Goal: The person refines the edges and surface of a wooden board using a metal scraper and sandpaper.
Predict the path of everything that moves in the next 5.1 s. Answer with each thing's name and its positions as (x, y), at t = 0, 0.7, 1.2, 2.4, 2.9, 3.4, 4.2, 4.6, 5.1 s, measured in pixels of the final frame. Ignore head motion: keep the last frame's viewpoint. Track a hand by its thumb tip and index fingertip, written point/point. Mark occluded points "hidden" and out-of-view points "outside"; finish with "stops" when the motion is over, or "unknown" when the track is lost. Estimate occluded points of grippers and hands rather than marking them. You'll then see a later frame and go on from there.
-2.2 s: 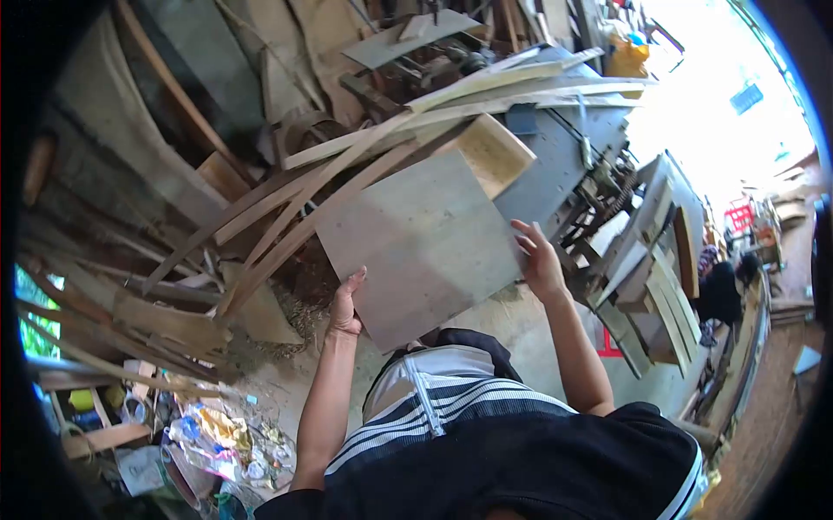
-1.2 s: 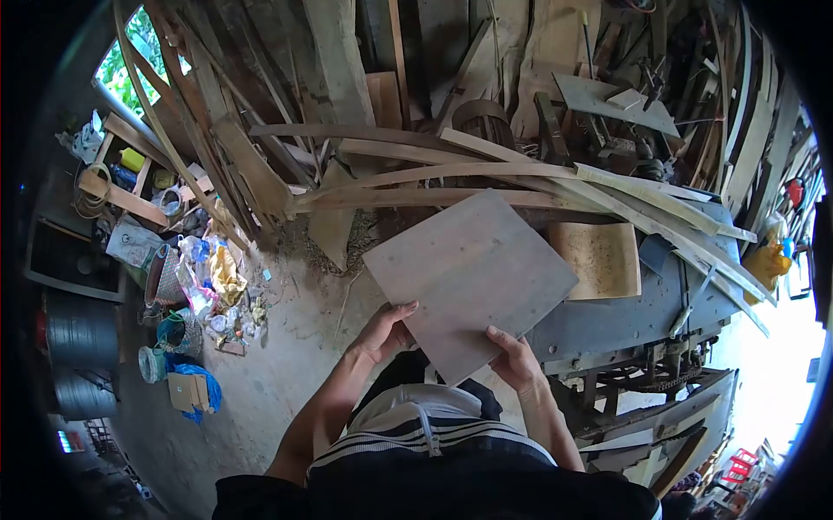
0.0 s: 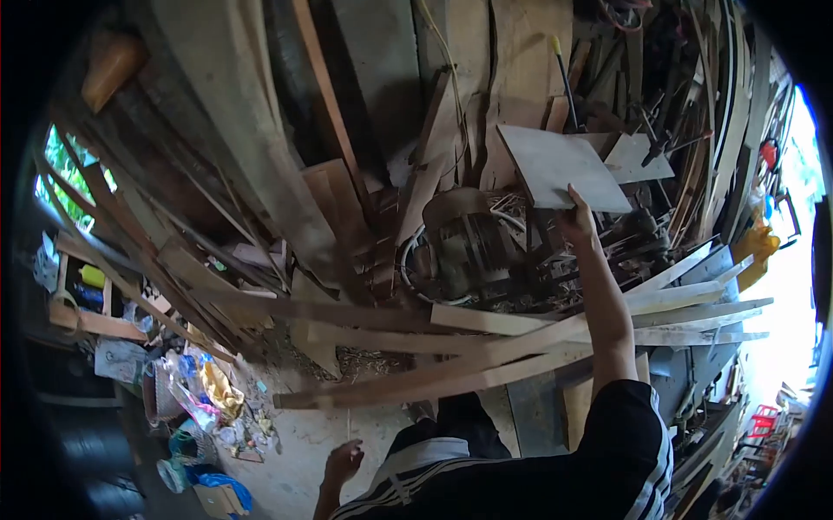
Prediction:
long live-edge wooden board: (338, 208) (338, 208) (338, 208) (338, 208) (338, 208) (329, 189) (333, 199) (348, 141) (298, 180)
left hand: (363, 454)/(360, 441) (375, 421)/(373, 424) (375, 426)/(371, 418) (300, 502)/(300, 497) (162, 291)/(162, 280) (265, 101)/(271, 92) (263, 102)/(267, 95) (267, 108)/(272, 93) (268, 220)/(269, 193)
right hand: (569, 185)/(563, 182) (567, 180)/(565, 185) (568, 212)/(575, 199) (282, 302)/(284, 295) (348, 218)/(352, 219) (344, 195)/(345, 193) (341, 184)/(346, 175) (359, 136)/(380, 134) (391, 171)/(469, 172)

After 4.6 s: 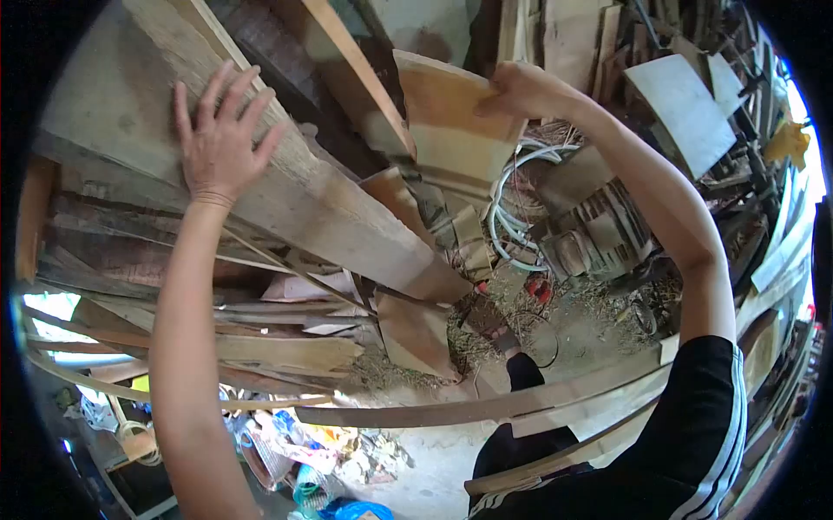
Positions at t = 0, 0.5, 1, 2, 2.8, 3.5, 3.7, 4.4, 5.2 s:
long live-edge wooden board: (458, 127) hidden outside (696, 365) (743, 351) (736, 369) (727, 365) (723, 359) (730, 377)
long metal scraper blade: hidden hidden hidden (805, 308) (781, 360) (782, 366) (794, 346) (788, 353) (762, 398)
left hand: (271, 118)/(267, 88) (400, 337)/(371, 285) outside (646, 480)/(636, 460) (709, 427)/(703, 409) (687, 438)/(685, 424) (675, 444)/(671, 426) (669, 447)/(661, 429) (663, 456)/(663, 439)

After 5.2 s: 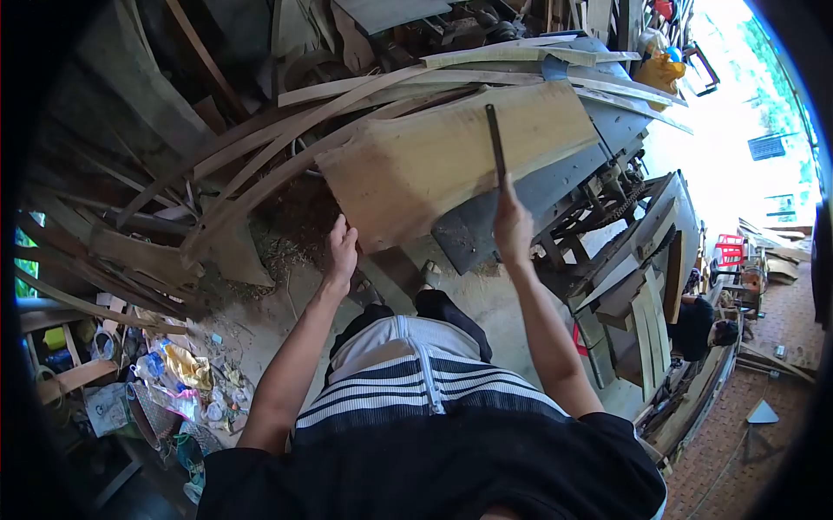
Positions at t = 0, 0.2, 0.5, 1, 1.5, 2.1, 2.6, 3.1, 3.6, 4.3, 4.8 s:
long live-edge wooden board: (456, 159) (452, 158) (442, 162) (431, 164) (435, 157) (442, 158) (440, 160) (447, 157) (459, 154) (463, 151) (478, 99)
long metal scraper blade: (497, 146) (384, 203) (416, 184) (348, 219) (367, 227) (438, 176) (398, 201) (474, 172) (617, 147) (591, 160) (591, 160)
left hand: (349, 225)/(348, 209) (356, 231)/(363, 215) (356, 235)/(364, 221) (351, 237)/(364, 222) (351, 238)/(359, 223) (346, 236)/(347, 220) (347, 238)/(345, 219) (348, 226)/(353, 218) (355, 224)/(357, 231) (353, 210)/(345, 209) (283, 166)/(303, 150)
right hand: (492, 207)/(498, 177) (430, 253)/(423, 224) (438, 244)/(438, 215) (410, 250)/(403, 222) (408, 255)/(405, 223) (453, 239)/(458, 211) (428, 261)/(430, 233) (479, 242)/(489, 219) (609, 161)/(608, 158) (577, 111)/(575, 114) (655, 102)/(633, 91)

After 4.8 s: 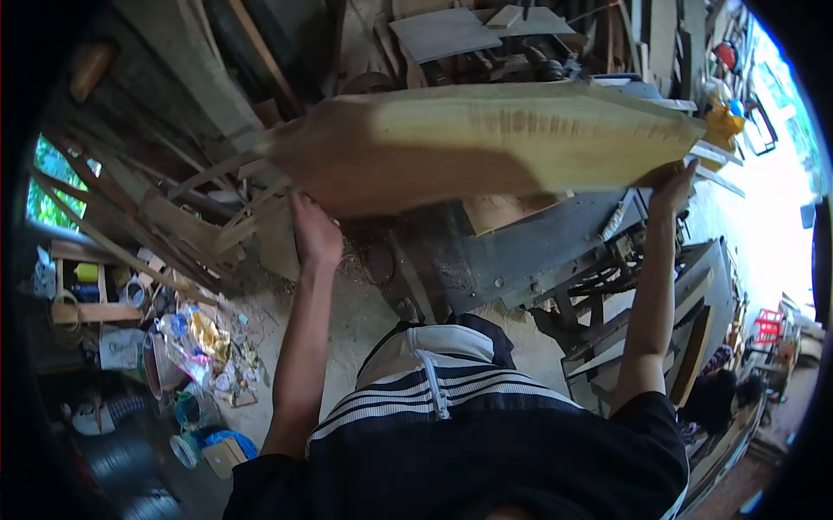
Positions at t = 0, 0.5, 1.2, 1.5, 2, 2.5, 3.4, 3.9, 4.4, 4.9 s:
long live-edge wooden board: (482, 146) (491, 222) (487, 213) (488, 212) (494, 210) (490, 212) (469, 219) (456, 225) (457, 223) (460, 217)
long metal scraper blade: (617, 216) (625, 204) (634, 189) (631, 193) (647, 190) (518, 198) (379, 257) (372, 259) (412, 242) (430, 231)
left hand: (295, 189)/(319, 176) (346, 235)/(362, 233) (353, 229)/(364, 230) (351, 234)/(363, 235) (370, 234)/(383, 237) (371, 243)/(394, 244) (352, 254)/(390, 252) (343, 259)/(389, 266) (366, 287)/(385, 290) (376, 281)/(383, 276)
right hand: (691, 157)/(669, 143) (637, 209)/(624, 201) (633, 195)/(635, 197) (615, 213)/(624, 219) (640, 211)/(650, 210) (543, 250)/(547, 227) (423, 311)/(417, 283) (401, 318)/(398, 292) (422, 301)/(426, 276) (445, 289)/(448, 262)

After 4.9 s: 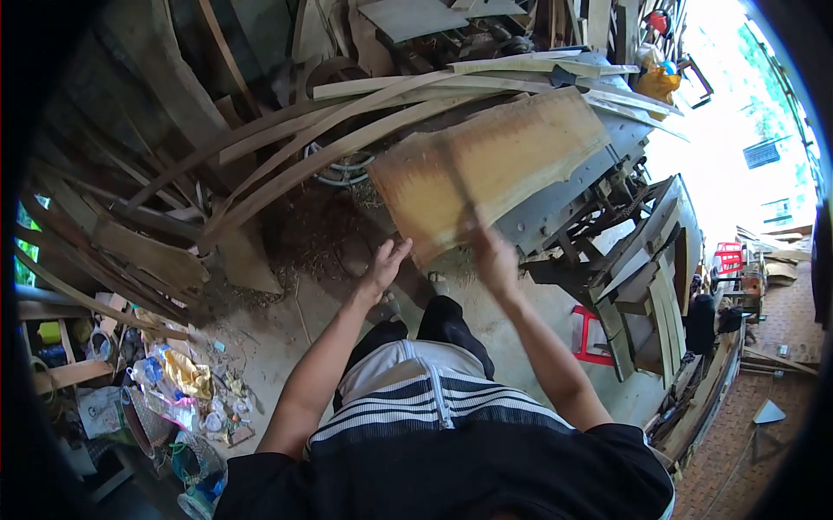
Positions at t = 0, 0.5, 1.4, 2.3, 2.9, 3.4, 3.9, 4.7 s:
long live-edge wooden board: (485, 166) (494, 162) (499, 161) (499, 172) (510, 174) (512, 168) stops
long metal scraper blade: (459, 182) (432, 196) (561, 128) (459, 151) (446, 163) (440, 178) (513, 126) (514, 112)
left hand: (408, 243)/(409, 240) (414, 240)/(414, 239) (414, 223)/(407, 222) (420, 227)/(421, 231) (426, 235)/(421, 236) (429, 239)/(427, 239) (429, 240)/(428, 239) (424, 238)/(423, 232)
right hand: (482, 237)/(484, 208) (487, 232)/(482, 206) (566, 170)/(564, 152) (499, 191)/(489, 169) (483, 215)/(471, 190) (493, 222)/(479, 193) (528, 181)/(525, 153) (529, 159)/(520, 132)

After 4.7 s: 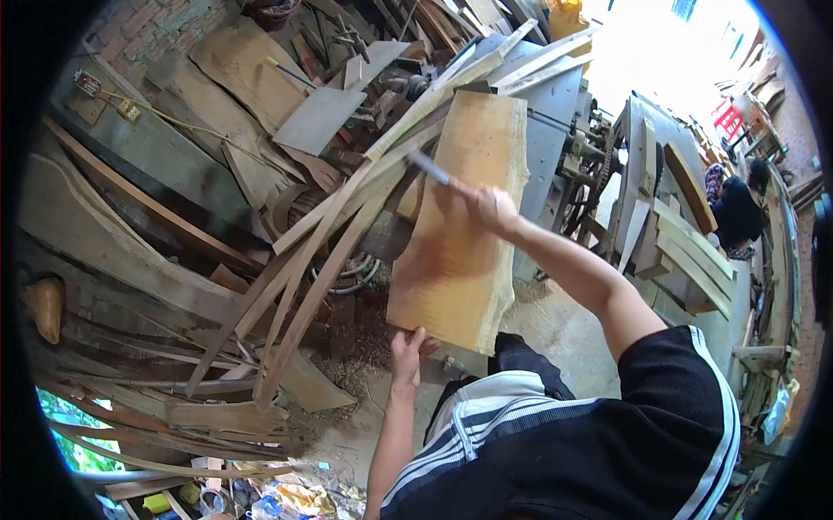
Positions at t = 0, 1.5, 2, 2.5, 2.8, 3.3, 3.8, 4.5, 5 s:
long live-edge wooden board: (463, 218) (468, 200) (468, 197) (469, 194) (467, 193) (467, 194) stops
long metal scraper blade: (433, 170) (455, 140) (432, 160) (469, 121) (439, 131) (451, 134) (499, 94) (475, 176) (509, 139)
left hand: (421, 329)/(420, 322) (478, 254)/(439, 202) unknown
right hand: (473, 203)/(450, 185) (488, 162)/(470, 145) (489, 172)/(465, 158) (502, 137)/(481, 121) (493, 152)/(470, 132) (503, 146)/(479, 127) (529, 130)/(513, 111) (540, 194)/(512, 174) (555, 171)/(534, 148)

